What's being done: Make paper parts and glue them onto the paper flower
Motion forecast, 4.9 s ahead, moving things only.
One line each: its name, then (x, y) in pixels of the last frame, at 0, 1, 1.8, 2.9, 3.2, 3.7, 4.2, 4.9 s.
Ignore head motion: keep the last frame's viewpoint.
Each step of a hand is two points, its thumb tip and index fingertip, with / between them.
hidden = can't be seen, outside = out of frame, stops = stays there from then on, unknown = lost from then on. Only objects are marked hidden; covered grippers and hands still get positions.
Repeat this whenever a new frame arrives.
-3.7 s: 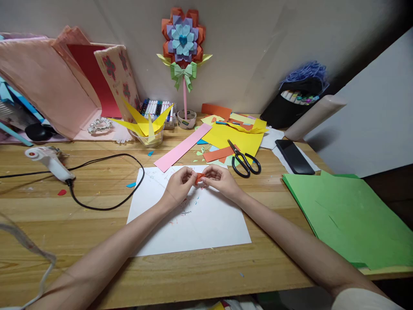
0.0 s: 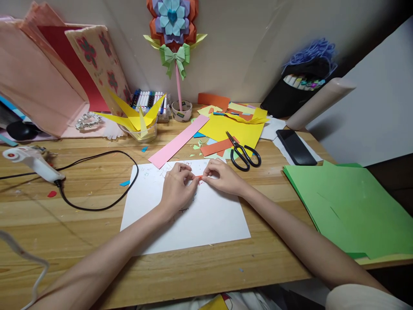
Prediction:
left hand: (199, 178)/(196, 183) (198, 176)/(197, 178) (199, 174)/(200, 178) (200, 175)/(199, 178) (200, 175)/(197, 178) (199, 174)/(198, 177) (199, 173)/(202, 174) (198, 174)/(200, 177)

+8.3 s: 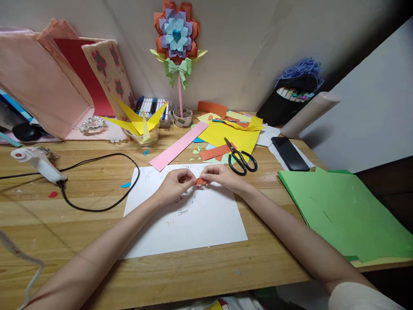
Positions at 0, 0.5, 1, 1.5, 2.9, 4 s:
small orange paper piece: (200, 182) (203, 192) (202, 192) (203, 192) (201, 187) (197, 183)
left hand: (198, 179)/(196, 184) (201, 188)/(199, 193) (201, 188)/(198, 193) (200, 188)/(198, 192) (199, 184)/(197, 188) (198, 179)/(197, 185)
right hand: (201, 177)/(201, 181) (204, 189)/(202, 190) (203, 188)/(203, 192) (204, 190)/(202, 192) (199, 184)/(201, 186) (198, 182)/(200, 182)

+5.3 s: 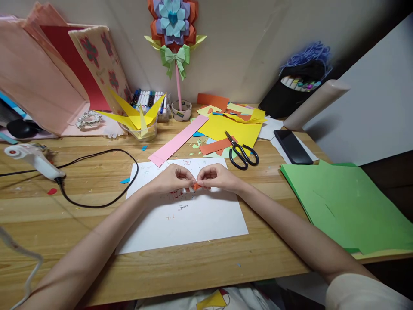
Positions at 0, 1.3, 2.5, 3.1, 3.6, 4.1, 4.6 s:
small orange paper piece: (196, 186) (195, 189) (197, 181) (197, 169) (196, 175) (199, 177) (197, 173)
left hand: (195, 184)/(196, 188) (192, 188)/(194, 189) (198, 180)/(194, 183) (198, 171)/(195, 172) (199, 170)/(198, 174) (201, 171)/(201, 176) (196, 167)/(199, 172)
right hand: (198, 184)/(198, 185) (197, 187)/(197, 187) (196, 178)/(198, 179) (199, 172)/(200, 172) (198, 172)/(200, 171) (202, 175)/(199, 175) (202, 176)/(196, 174)

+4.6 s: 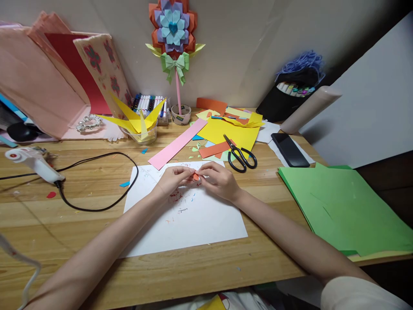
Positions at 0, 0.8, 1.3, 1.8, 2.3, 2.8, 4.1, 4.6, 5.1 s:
left hand: (196, 170)/(198, 175) (198, 173)/(197, 178) (197, 179)/(194, 181) (196, 170)/(194, 177) (198, 171)/(196, 175) (198, 171)/(197, 174) (197, 173)/(189, 167) stops

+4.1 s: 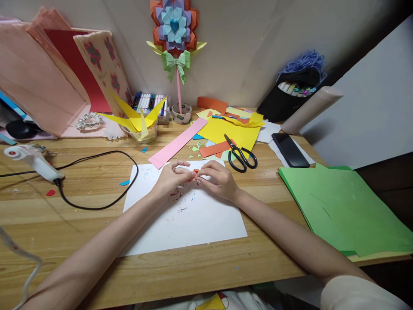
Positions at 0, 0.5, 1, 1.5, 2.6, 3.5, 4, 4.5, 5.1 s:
left hand: (198, 172)/(190, 166) (198, 172)/(189, 166) (197, 171)/(189, 164) (201, 175)/(192, 167) (202, 180)/(194, 169) (200, 178)/(196, 167) (200, 174)/(197, 175) (199, 173)/(198, 175) (200, 175)/(198, 178)
right hand: (199, 179)/(196, 178) (196, 175)/(201, 173) (198, 171)/(199, 172) stops

